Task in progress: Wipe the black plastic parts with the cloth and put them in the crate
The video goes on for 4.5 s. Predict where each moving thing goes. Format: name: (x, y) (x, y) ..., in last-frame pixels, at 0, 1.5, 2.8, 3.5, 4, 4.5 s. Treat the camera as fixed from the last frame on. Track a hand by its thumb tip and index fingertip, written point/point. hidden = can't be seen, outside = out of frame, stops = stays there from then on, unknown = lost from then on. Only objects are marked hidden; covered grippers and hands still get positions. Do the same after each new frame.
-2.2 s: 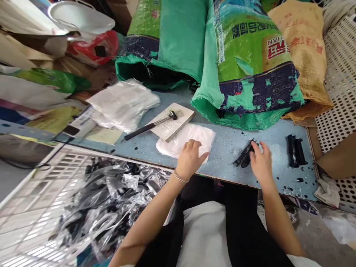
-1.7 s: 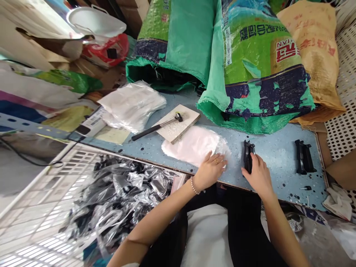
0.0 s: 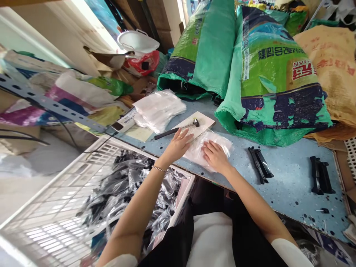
small black-handled hammer: (177, 129) (174, 119) (192, 122) stops
pair of black plastic parts: (260, 164) (260, 164) (233, 144) (222, 165) (221, 153) (224, 161)
clear plastic bag: hidden hidden (211, 152) (212, 148) (221, 148) (226, 155)
left hand: (188, 144)/(194, 136) (180, 120)/(183, 120) (213, 154)/(212, 159) (206, 156)/(216, 144) (218, 173)/(223, 161) (222, 179)/(222, 161)
right hand: (204, 155)/(201, 149) (217, 163)/(214, 159) (236, 152)/(230, 151) (231, 165)/(218, 174) (225, 173)/(223, 162) (228, 172)/(219, 169)

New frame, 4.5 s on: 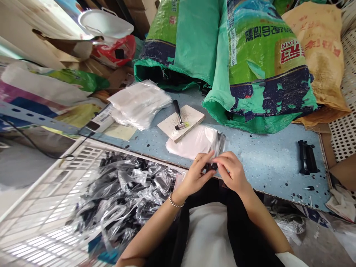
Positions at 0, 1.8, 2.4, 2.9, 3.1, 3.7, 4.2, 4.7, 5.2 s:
pair of black plastic parts: hidden hidden (259, 153) (254, 161) (253, 158) (244, 161) (268, 156) (261, 155) (259, 162)
left hand: (214, 170)/(213, 152) (241, 111)/(238, 107) (244, 150)/(252, 155) (253, 161)/(250, 161) (252, 157)/(246, 157) (241, 155)/(237, 147) (265, 159)/(257, 141) (254, 157)/(247, 138) (250, 146)/(251, 134)

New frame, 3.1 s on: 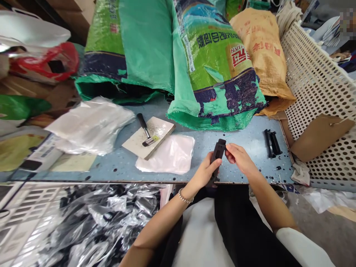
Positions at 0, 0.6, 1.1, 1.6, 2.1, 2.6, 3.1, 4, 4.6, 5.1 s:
pair of black plastic parts: (272, 143) (270, 139) (269, 141) (268, 142) (267, 144) (282, 147) (284, 151) stops
pair of black plastic parts: (217, 159) (218, 161) (229, 155) (221, 156) (220, 164) stops
pair of black plastic parts: hidden hidden hidden hidden hidden hidden hidden (210, 179) (203, 164) (213, 161)
left hand: (220, 158)/(219, 157) (217, 156)/(213, 148) (231, 157)/(225, 141) (221, 157)/(215, 140) (222, 145)/(222, 134) (229, 103)/(226, 100) unknown
right hand: (226, 146)/(227, 157) (262, 144)/(265, 139) (236, 156)/(231, 152) (232, 145)/(233, 154) (261, 154)/(267, 143) (278, 153)/(283, 148) (269, 152)/(270, 147) (224, 159)/(222, 154) (211, 177)/(215, 177) unknown

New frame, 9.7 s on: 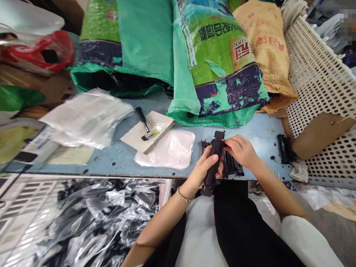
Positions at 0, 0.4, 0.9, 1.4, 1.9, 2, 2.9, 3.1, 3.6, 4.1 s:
pair of black plastic parts: (214, 162) (211, 165) (200, 148) (197, 156) (205, 156) (205, 152) (186, 135) (192, 132) (197, 133) (188, 131)
left hand: (218, 154)/(219, 149) (217, 158)/(211, 149) (199, 139)/(202, 140) (198, 149)/(198, 145) (203, 151)/(204, 148) (203, 152)/(202, 146) (182, 150)/(179, 148) (185, 152)/(184, 149) (182, 150)/(181, 153) (181, 150)/(178, 152)
right hand: (225, 146)/(221, 143) (221, 149)/(217, 145) (211, 167)/(212, 165) (213, 171)/(213, 166) (219, 168)/(218, 152) (212, 171)/(212, 157) (193, 144)/(190, 146) (196, 141)/(192, 143) (201, 143)/(197, 144) (193, 140)/(189, 142)

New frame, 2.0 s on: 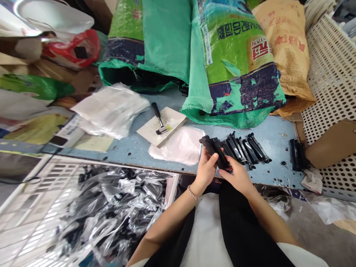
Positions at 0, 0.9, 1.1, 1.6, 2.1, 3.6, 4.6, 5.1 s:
pair of black plastic parts: (226, 151) (226, 151) (226, 151) (226, 151) (226, 151) (226, 151) (221, 151) (216, 152)
pair of black plastic parts: (215, 152) (198, 134) (204, 131) (209, 133) (200, 130) (203, 154) hidden hidden
left hand: (213, 152)/(212, 146) (193, 148)/(190, 145) (195, 150)/(194, 147) (193, 148)/(191, 150) (191, 147)/(188, 149) (186, 161)/(198, 149) unknown
right hand: (220, 172)/(221, 157) (205, 143)/(201, 144) (207, 140)/(203, 142) (213, 143)/(207, 143) (205, 139)/(200, 141) (210, 157)/(202, 166) (224, 161)/(223, 149) (224, 162)/(224, 150)

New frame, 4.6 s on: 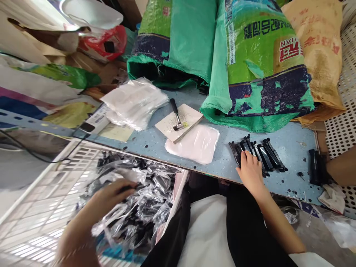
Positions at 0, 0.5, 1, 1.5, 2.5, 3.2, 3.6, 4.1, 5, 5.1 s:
pair of black plastic parts: (249, 148) (249, 148) (249, 148) (249, 148) (249, 148) (249, 148) (235, 149) (236, 153) (214, 151) (207, 155)
pair of black plastic parts: (237, 154) (230, 153) (224, 133) (213, 155) (219, 156) (133, 194) hidden hidden hidden hidden
clear plastic bag: hidden (202, 143) (203, 144) (201, 139) (212, 146) (143, 193) hidden hidden hidden hidden
right hand: (237, 164)/(237, 151) (236, 165)/(238, 153) (227, 141)/(224, 141) (223, 157)/(216, 159) (227, 156)/(216, 162) (232, 158)/(229, 149) (235, 161)/(226, 161) (237, 163)/(242, 156) (224, 154)/(214, 158) (219, 158)/(209, 165)

